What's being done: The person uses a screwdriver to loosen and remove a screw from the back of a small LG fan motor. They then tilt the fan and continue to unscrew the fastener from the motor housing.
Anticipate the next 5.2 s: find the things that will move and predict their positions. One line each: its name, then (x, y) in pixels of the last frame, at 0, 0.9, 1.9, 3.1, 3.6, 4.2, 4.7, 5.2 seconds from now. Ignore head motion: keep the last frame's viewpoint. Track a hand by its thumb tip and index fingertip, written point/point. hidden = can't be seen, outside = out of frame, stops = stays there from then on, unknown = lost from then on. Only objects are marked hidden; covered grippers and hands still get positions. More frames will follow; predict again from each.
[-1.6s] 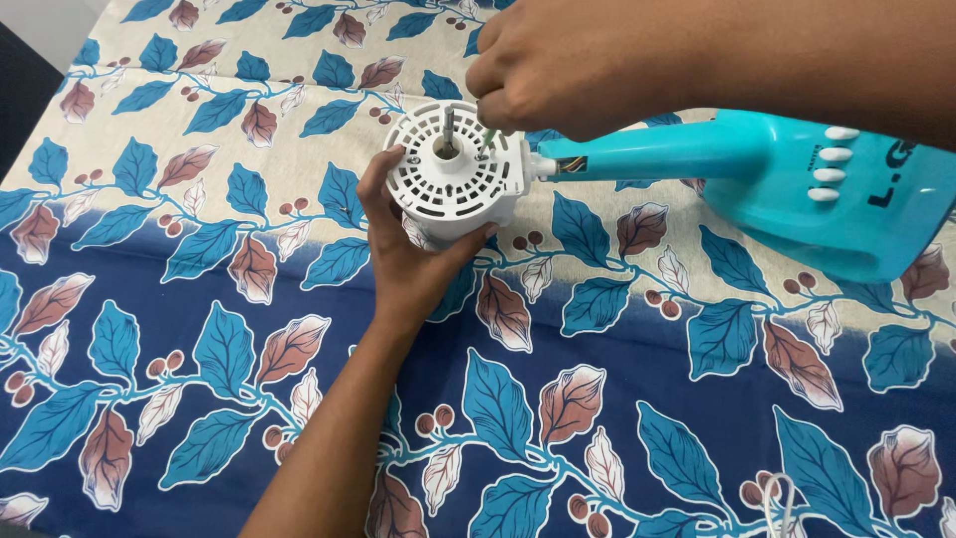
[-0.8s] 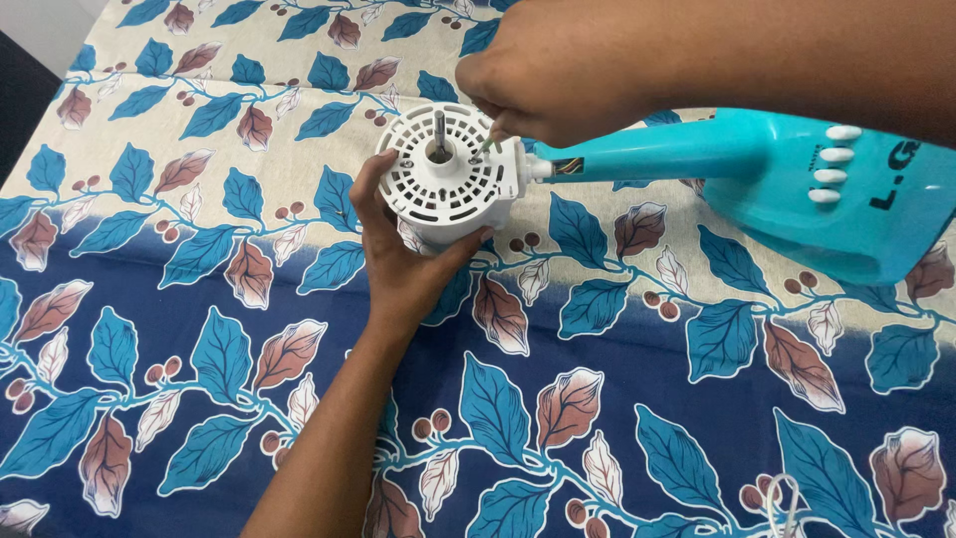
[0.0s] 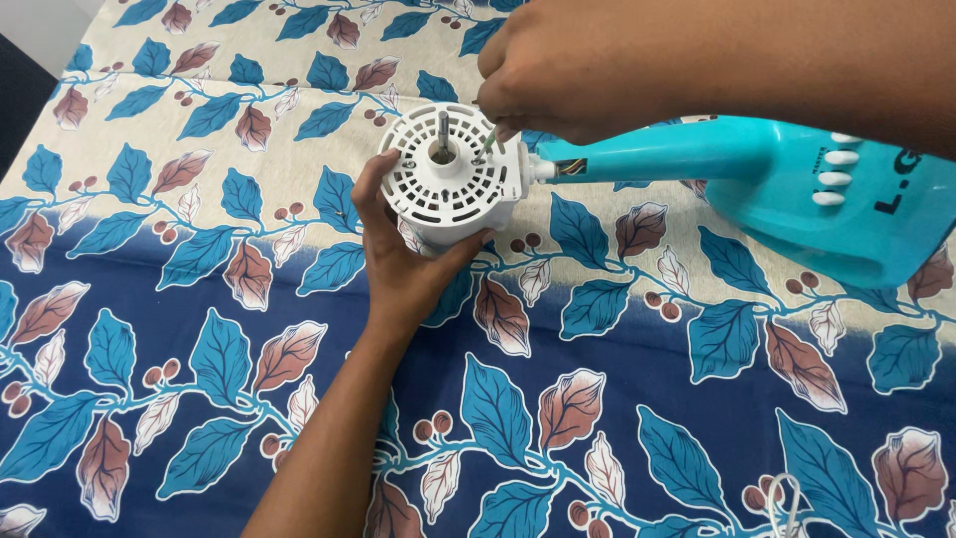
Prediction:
green-handled screwdriver: (491, 138) (477, 150) hidden (485, 143) (486, 141) (486, 138) (489, 143) (491, 148)
right hand: (525, 120)/(502, 113) (535, 151)/(517, 130) (526, 137)/(537, 119) (522, 140)/(524, 116) (533, 119)/(485, 109) (510, 126)/(538, 114) (552, 130)/(524, 103) (524, 135)/(539, 112)

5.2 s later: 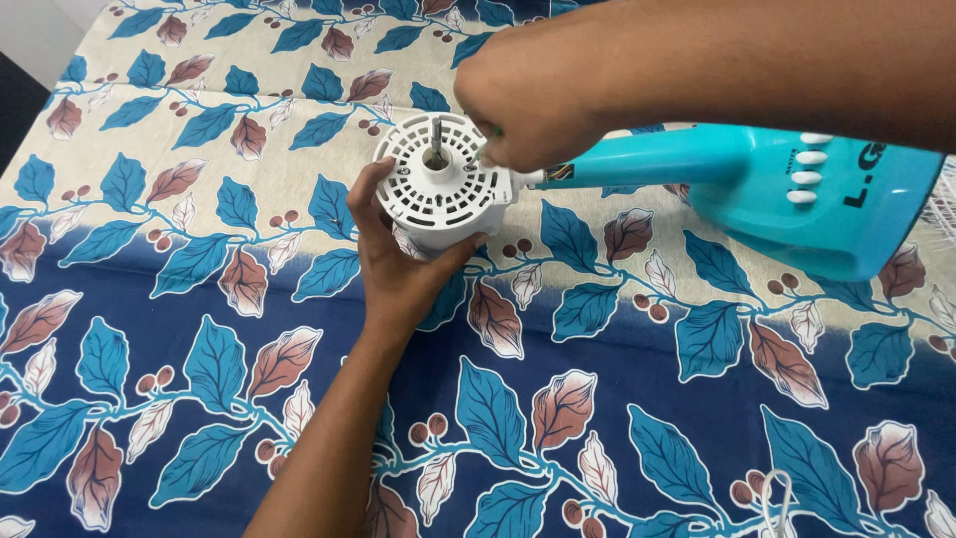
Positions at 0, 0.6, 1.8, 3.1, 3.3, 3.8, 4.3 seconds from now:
turquoise table fan with white motor housing: (692, 155) (691, 158) (691, 175) (696, 153) (700, 183) (700, 150) (701, 152)
green-handled screwdriver: (480, 155) hidden hidden (484, 147) (502, 147) (561, 270) (562, 268)
left hand: (484, 241)/(384, 161) (483, 240)/(383, 161) (485, 241)/(385, 162) (485, 239)/(384, 161) (486, 242)/(383, 162) (490, 236)/(388, 154) (326, 190)/(294, 165)
right hand: (511, 143)/(526, 121) (534, 137)/(523, 114) (514, 146)/(511, 126) (493, 134)/(531, 136) (516, 147)/(554, 135) (542, 274)/(556, 262) (546, 273)/(553, 260)

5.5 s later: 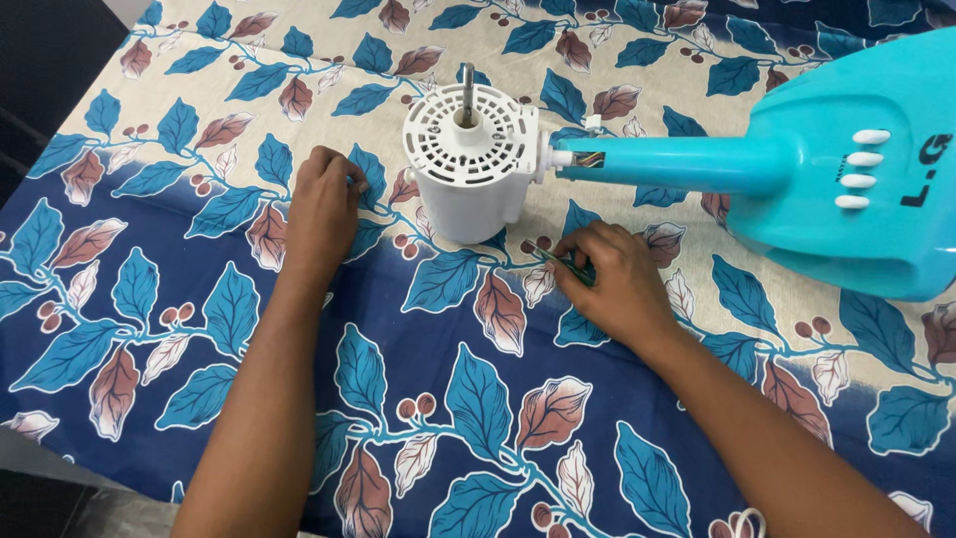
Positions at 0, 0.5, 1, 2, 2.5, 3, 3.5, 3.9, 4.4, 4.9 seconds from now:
green-handled screwdriver: (577, 271) (587, 265) (600, 275) (595, 279) (593, 276) (592, 275) (582, 254) (586, 253) (579, 252) (506, 208)
left hand: (360, 186)/(356, 178) (380, 158)/(374, 159) (551, 254)/(545, 245) (520, 248)/(506, 223) (459, 203)/(348, 137) (492, 222)/(393, 120) (506, 234)/(425, 117) (506, 233)/(434, 115) stops
right hand: (553, 270)/(562, 257) (558, 261)/(566, 241) (560, 263)/(567, 239) (561, 265)/(572, 251) (562, 263)/(574, 252) (560, 262)/(570, 250) (558, 248)/(568, 232) (563, 249)/(572, 232) (553, 248)/(565, 231) (471, 200)/(479, 183)

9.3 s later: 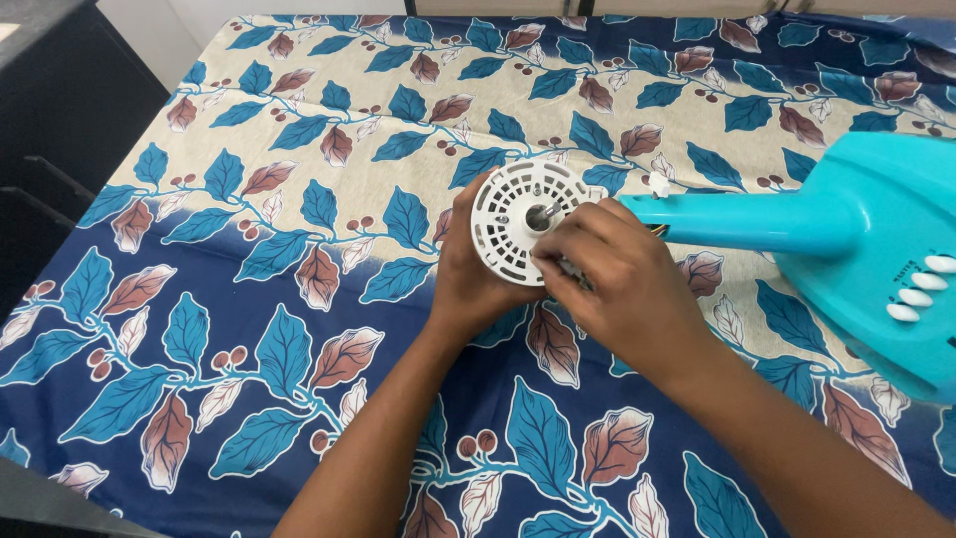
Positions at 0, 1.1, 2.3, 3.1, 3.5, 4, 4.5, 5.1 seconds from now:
turquoise table fan with white motor housing: (792, 224) (800, 230) (688, 218) (859, 241) (860, 243) (855, 243) (842, 226) (793, 219)
green-handled screwdriver: hidden hidden (635, 187) (589, 195) (587, 197) (585, 198) (585, 211) (569, 232)
right hand: (539, 271)/(545, 252) (564, 291)/(541, 247) (675, 165)/(687, 137) (620, 180)/(633, 146) (618, 185)/(633, 155) (610, 184)/(620, 152) (593, 206)/(620, 178) (562, 247)/(581, 211)

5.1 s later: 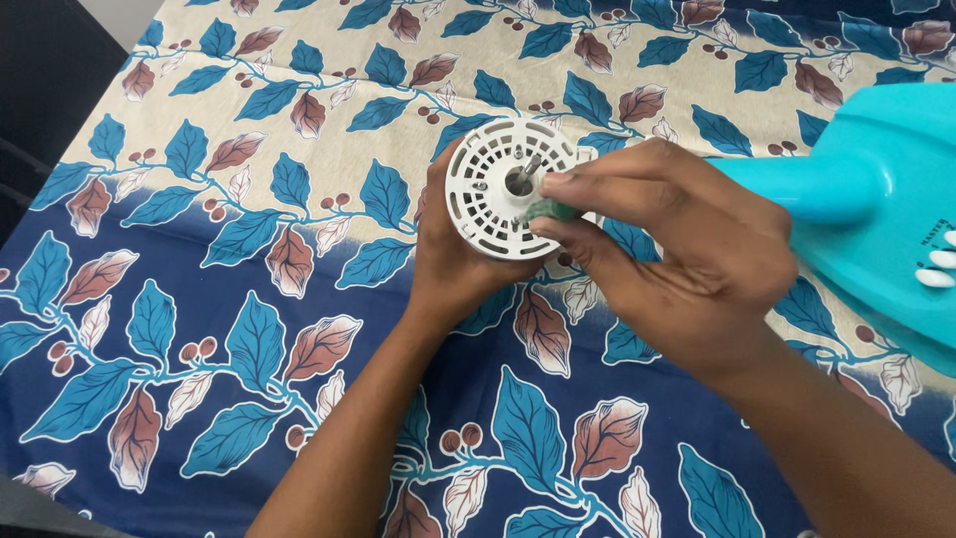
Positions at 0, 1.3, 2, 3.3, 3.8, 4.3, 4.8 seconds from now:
green-handled screwdriver: (550, 211) (545, 209) (546, 203) (545, 228) (535, 200) (552, 207) (556, 187)
right hand: (543, 228)/(563, 186) (557, 209)/(575, 164) (558, 211)/(567, 175) (523, 240)/(560, 206) (556, 190)/(558, 161) (527, 226)/(555, 178) (537, 214)/(533, 188)

